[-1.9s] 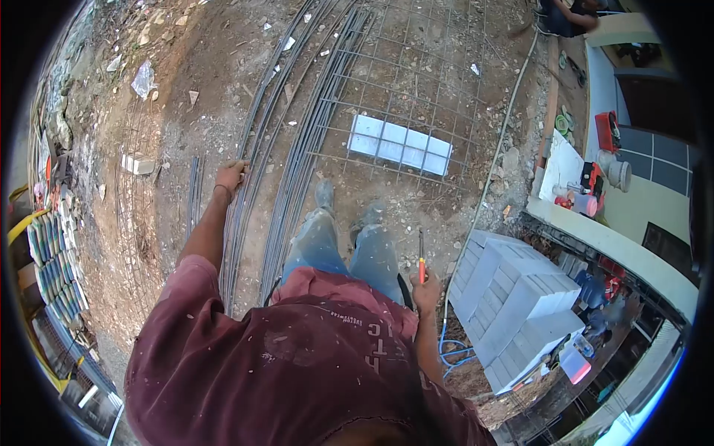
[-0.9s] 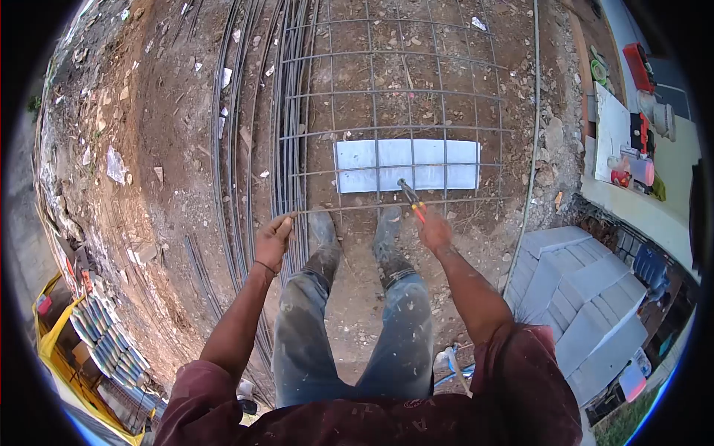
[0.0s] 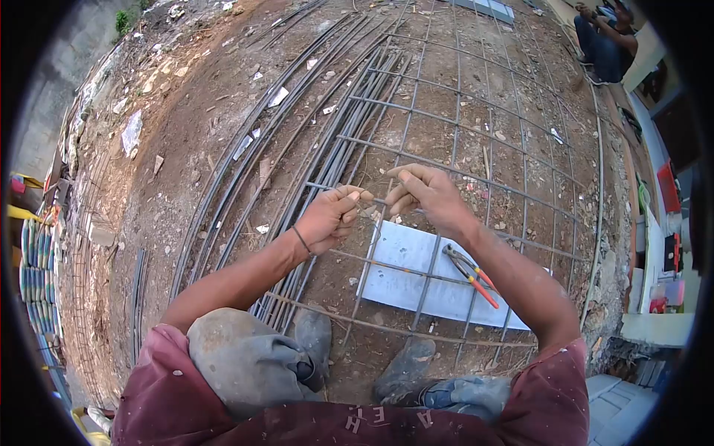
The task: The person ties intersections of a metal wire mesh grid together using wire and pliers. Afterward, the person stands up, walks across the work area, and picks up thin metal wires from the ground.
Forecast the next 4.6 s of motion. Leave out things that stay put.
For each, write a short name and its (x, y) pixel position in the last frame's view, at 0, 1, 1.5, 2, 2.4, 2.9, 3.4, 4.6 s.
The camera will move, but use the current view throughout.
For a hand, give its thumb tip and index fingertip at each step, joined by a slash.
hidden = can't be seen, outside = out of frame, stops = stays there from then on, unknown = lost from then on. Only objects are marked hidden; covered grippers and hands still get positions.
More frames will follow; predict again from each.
thin tie wire: (374, 203) (384, 211) (344, 266) (325, 258) (381, 220) (379, 218) (388, 217) (386, 199)
left hand: (358, 190)/(369, 195) (384, 212)/(389, 195) (358, 235)/(362, 226) (336, 231)/(342, 228) (373, 216)/(383, 214) (371, 211)/(379, 212) (372, 206)/(379, 202) (385, 197)/(382, 197)
right hand: (406, 172)/(396, 171) (406, 204)/(405, 205) (426, 204)/(420, 189) (444, 217)/(443, 205) (412, 221)/(406, 215) (402, 214)/(403, 212) (404, 210)/(406, 209) (404, 192)/(398, 188)

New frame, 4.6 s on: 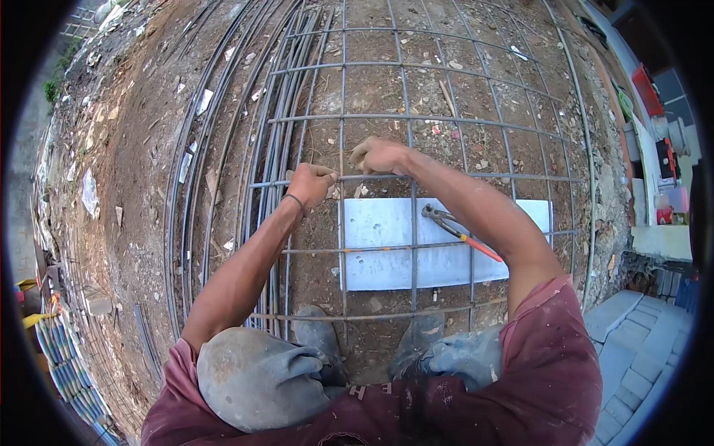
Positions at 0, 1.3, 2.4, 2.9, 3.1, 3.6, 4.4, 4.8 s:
orange-handled pliers: (460, 232) (460, 232) (460, 232) (460, 232) (460, 232) (460, 232) (454, 231) (440, 186)
thin tie wire: (341, 174) (341, 176) (326, 162) (330, 171) (331, 174) (335, 183) (349, 188) (356, 190)
left hand: (337, 172)/(336, 173) (334, 179)/(333, 174) (307, 129)/(318, 126) (352, 93)/(354, 97) (248, 64)/(253, 58) (278, 202)/(281, 194) (352, 187)/(358, 181) (357, 191)/(356, 179)
right hand: (359, 159)/(352, 156) (355, 174)/(352, 175) (340, 186)/(344, 182) (335, 184)/(339, 177) (338, 188)/(343, 182) (334, 168)/(340, 171) (467, 262)/(472, 235) (454, 192)/(464, 183)

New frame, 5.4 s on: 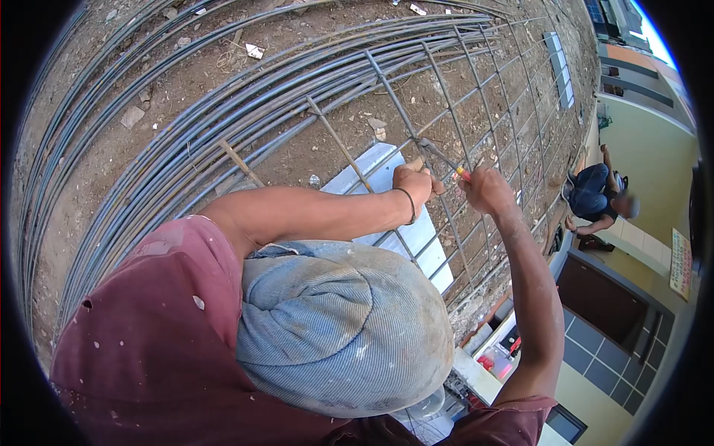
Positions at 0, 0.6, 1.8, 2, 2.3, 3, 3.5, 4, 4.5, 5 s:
orange-handled pliers: (451, 164) (456, 171) (461, 163) (459, 165) (459, 159) (461, 169) (461, 170) (455, 178) (449, 174) (445, 172)
left hand: (427, 168)/(423, 158) (436, 142)/(433, 153) (447, 121)/(458, 135) (449, 124)/(455, 135) (444, 120)/(455, 133) (441, 126)/(448, 137) (443, 130)/(452, 139) (455, 135)/(460, 148) (448, 143)/(455, 161) (442, 131)/(451, 142)
right hand: (461, 177)/(475, 183) (466, 191)/(477, 192) (470, 165)/(486, 176) (474, 176)/(485, 167) (484, 157)/(488, 148) (476, 184)/(479, 187) (471, 178)/(475, 192) (461, 187)/(465, 200) (450, 187)/(458, 204) (444, 184)/(452, 199)

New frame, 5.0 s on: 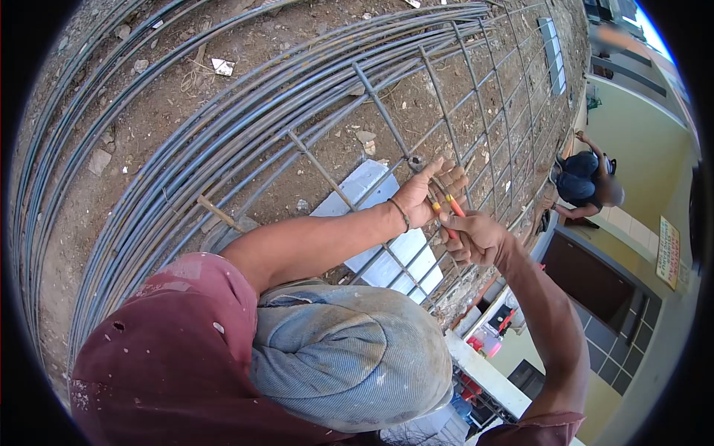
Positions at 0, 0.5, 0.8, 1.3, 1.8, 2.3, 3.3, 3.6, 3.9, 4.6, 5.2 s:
orange-handled pliers: (440, 198) (448, 217) (444, 267) (400, 275) (401, 264) stops
thin tie wire: hidden hidden hidden (447, 185) (455, 249) (421, 242) (443, 183) (442, 192) (447, 195) (449, 204) (446, 212)
left hand: (439, 155)/(448, 167) (444, 180)/(447, 194) (446, 223)/(442, 229) (478, 189)/(464, 190) (469, 221)/(466, 221) (419, 234)/(415, 237) (437, 167)/(427, 156) (450, 175)/(434, 168) (445, 186)/(439, 182) (448, 195)/(443, 194) (444, 217)/(444, 209)
right hand: (439, 219)/(447, 232) (448, 229)/(439, 244) (444, 283)/(417, 273) (403, 292)/(413, 275) (458, 259)/(457, 248) (440, 239)/(437, 241) (456, 209)/(456, 211) (454, 206)/(451, 206) (455, 210)/(451, 210) (456, 211)/(453, 215) (462, 215)/(460, 216)

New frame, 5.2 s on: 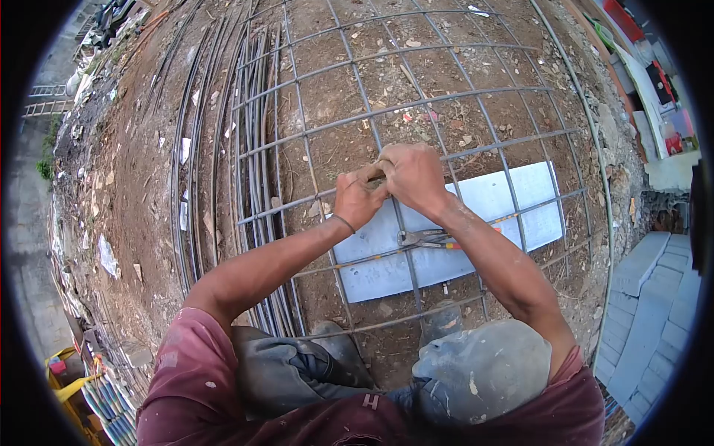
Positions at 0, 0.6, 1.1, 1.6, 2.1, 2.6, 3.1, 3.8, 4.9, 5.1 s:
thin tie wire: (377, 176) (377, 169) (378, 181) (390, 163) (384, 158) (389, 168) (393, 172) (393, 180) stops
left hand: (390, 176)/(384, 170) (384, 164)/(382, 164) (391, 177)/(398, 171) (390, 161)/(389, 158) (387, 170)/(384, 159) (387, 170)/(387, 167) (384, 166)/(379, 166) (392, 173)/(373, 161) (396, 170)/(382, 182) (396, 173)/(381, 180)
right hand: (384, 158)/(388, 159) (400, 164)/(399, 157) (401, 154)/(405, 151) (396, 169)/(388, 157) (384, 133)/(393, 136) (397, 171)/(400, 166) (417, 187)/(418, 187) (405, 190)/(398, 189) (400, 192)/(401, 182) (400, 198)/(401, 185)

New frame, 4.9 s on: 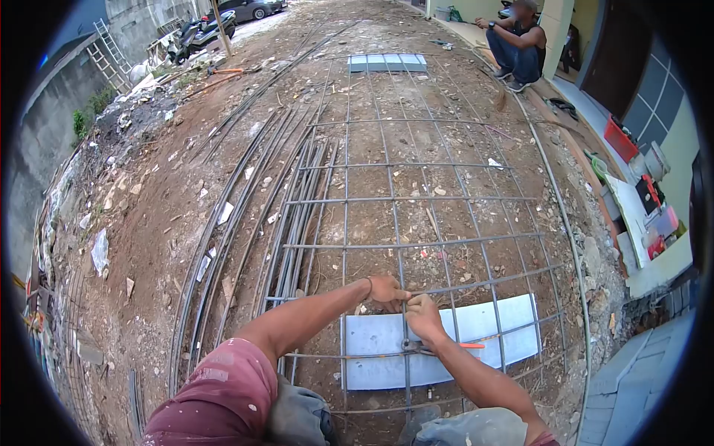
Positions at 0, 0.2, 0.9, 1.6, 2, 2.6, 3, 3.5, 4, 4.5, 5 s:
left hand: (410, 292)/(396, 300) (410, 294)/(396, 297) (391, 277)/(398, 282) (407, 285)/(403, 291) (409, 286)/(401, 291) (403, 296)/(400, 297) (399, 298)/(396, 298) (405, 293)/(396, 299) (399, 285)/(397, 294) (396, 292)/(399, 298) (397, 296)/(400, 298)
right hand: (410, 309)/(412, 302) (410, 313)/(412, 304) (395, 301)/(399, 294) (405, 295)/(405, 293) (404, 298)/(395, 290) (409, 291)/(410, 291) (407, 301)/(408, 298) (406, 319)/(399, 316) (401, 299)/(401, 295) (401, 286)/(408, 288) (441, 364)/(448, 342)

